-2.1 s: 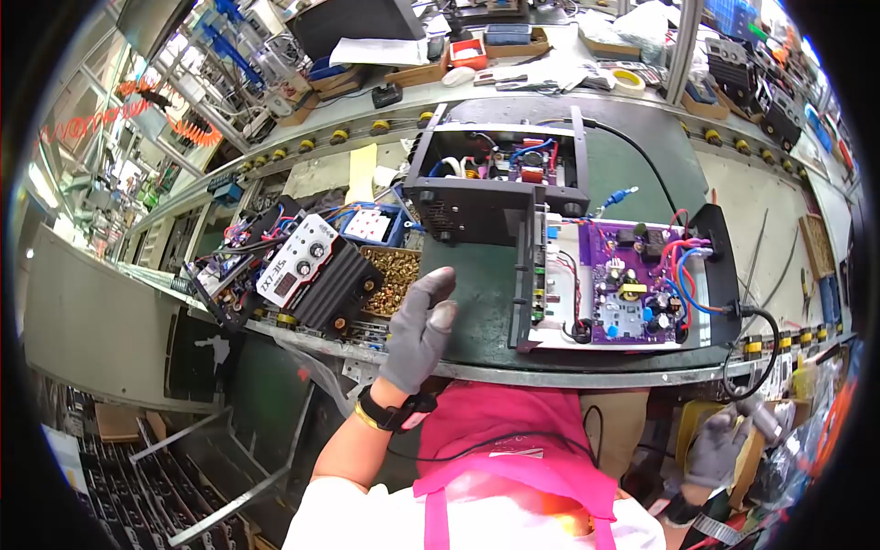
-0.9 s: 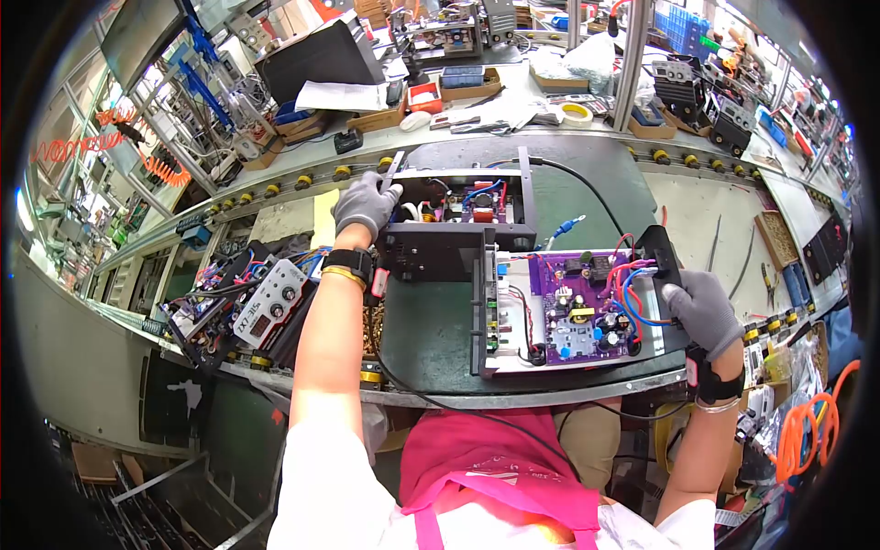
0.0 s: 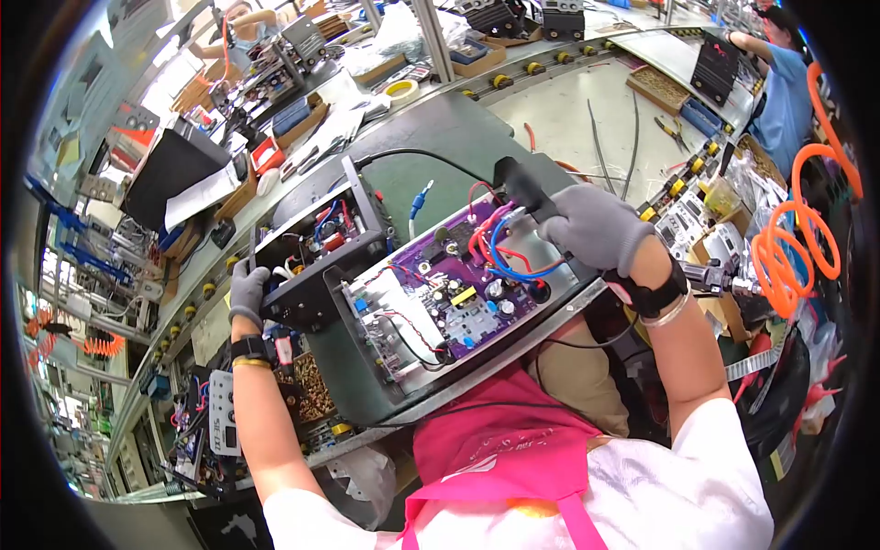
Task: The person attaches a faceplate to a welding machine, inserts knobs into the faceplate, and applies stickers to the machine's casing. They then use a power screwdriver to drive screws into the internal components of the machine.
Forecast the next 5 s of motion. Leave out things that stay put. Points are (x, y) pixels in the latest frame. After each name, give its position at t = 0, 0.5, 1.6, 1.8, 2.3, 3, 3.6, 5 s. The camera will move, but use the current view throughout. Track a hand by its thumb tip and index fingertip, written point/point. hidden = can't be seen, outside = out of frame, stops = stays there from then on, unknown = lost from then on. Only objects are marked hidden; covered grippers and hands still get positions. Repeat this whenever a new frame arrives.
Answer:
open black welder chassis with purple circuit board: (454, 289) (479, 322) (537, 346) (536, 341) (537, 345) (456, 298) stops
open black welder chassis with purple circuit board: (319, 247) (319, 261) (381, 256) (387, 254) (409, 205) (383, 201) stops
black welder with white faceplate and knobs: (223, 415) (223, 415) (223, 415) (223, 415) (223, 415) (223, 415) (245, 418) (208, 438)
left hand: (262, 269)/(258, 259) (259, 297)/(247, 280) (303, 324)/(305, 318) (317, 292)/(294, 269) (334, 214)/(333, 217) (269, 355)/(269, 354) (229, 444)/(226, 445) (204, 427)/(168, 422)
right hand: (552, 223)/(564, 230) (589, 280)/(594, 278) (636, 348)/(637, 316) (635, 346)/(634, 320) (637, 345)/(636, 332) (541, 298)/(541, 289) (555, 318)/(553, 279) (391, 478)/(367, 472)

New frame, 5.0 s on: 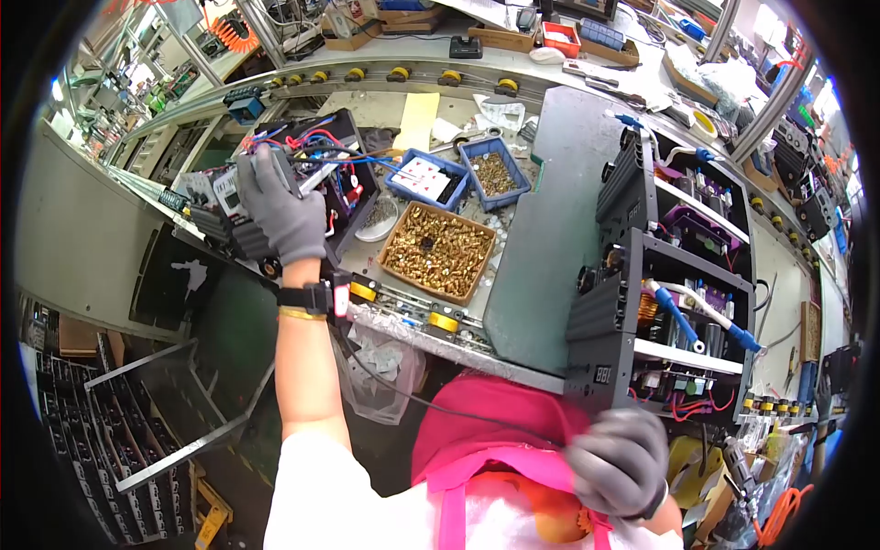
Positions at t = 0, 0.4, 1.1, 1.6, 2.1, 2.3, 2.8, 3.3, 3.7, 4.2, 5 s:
left hand: (297, 188)/(263, 144) (279, 189)/(250, 147) (283, 203)/(266, 166) (303, 251)/(278, 218) (352, 330)/(349, 309) (353, 328)/(349, 305) (364, 309)/(403, 301) (517, 409)/(547, 405) (570, 424)/(583, 402) (621, 449)/(612, 442) (625, 368)/(635, 394)
right hand: (570, 468)/(569, 452) (381, 282)/(375, 265) (383, 270)/(384, 270) (365, 251)/(367, 252) (370, 235)/(367, 236) (370, 232)/(366, 232) (377, 344)/(367, 331) (740, 532)/(754, 525) (740, 489)/(749, 499) (742, 466)/(757, 478) unknown

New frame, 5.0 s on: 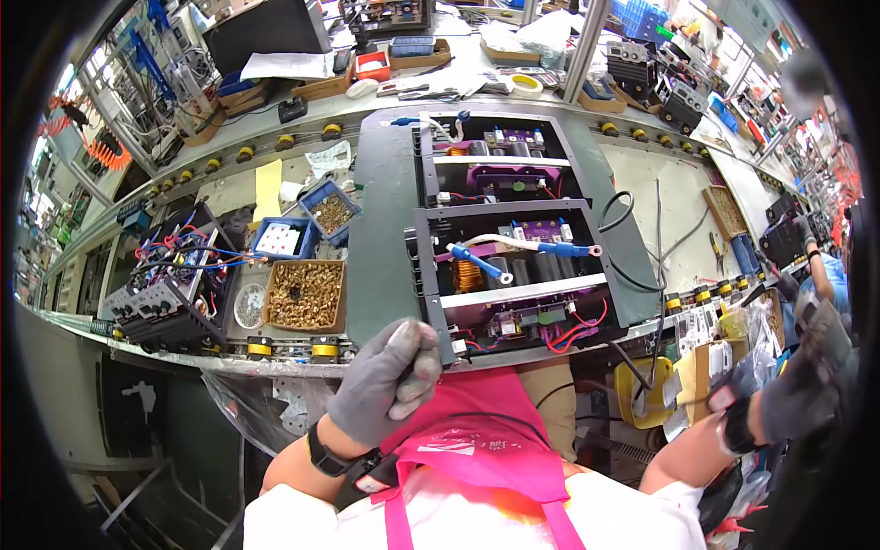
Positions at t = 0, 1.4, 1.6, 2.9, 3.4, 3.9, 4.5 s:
pneumatic screwdriver: (818, 351) (465, 268) (463, 273) (512, 231) (480, 232) (485, 212) (485, 194)
left hand: (405, 322)/(430, 341) (375, 282)/(400, 303) (369, 281)/(397, 300) (373, 279)/(399, 287) (375, 276)/(406, 298) (380, 307)/(398, 269) (445, 312)/(435, 277)

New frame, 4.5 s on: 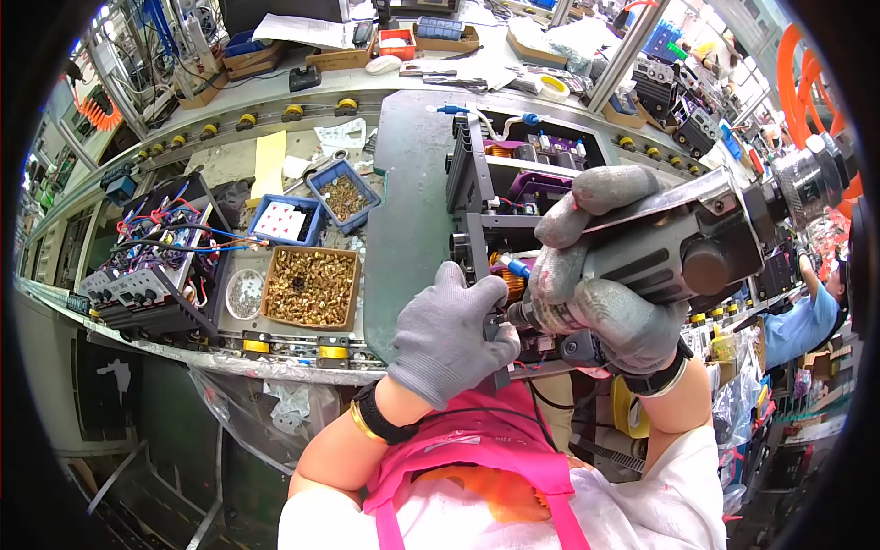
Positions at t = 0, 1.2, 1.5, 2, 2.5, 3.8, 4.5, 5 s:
pneumatic screwdriver: (660, 254) (640, 64) (618, 34) (577, 32) (576, 36) (581, 36) (546, 29) (540, 39)
left hand: (502, 332)/(496, 295) (411, 203)/(429, 195) (421, 149)/(436, 150) (428, 134)/(451, 165) (428, 133)/(452, 162) (417, 129)/(440, 144) (495, 171)/(481, 138) (488, 170)/(474, 138)
right hand: (584, 295)/(573, 177) (672, 31)/outside (588, 25)/outside (532, 36)/outside (531, 38)/outside (526, 35)/outside (501, 47)/(501, 16) (497, 54)/(496, 28)

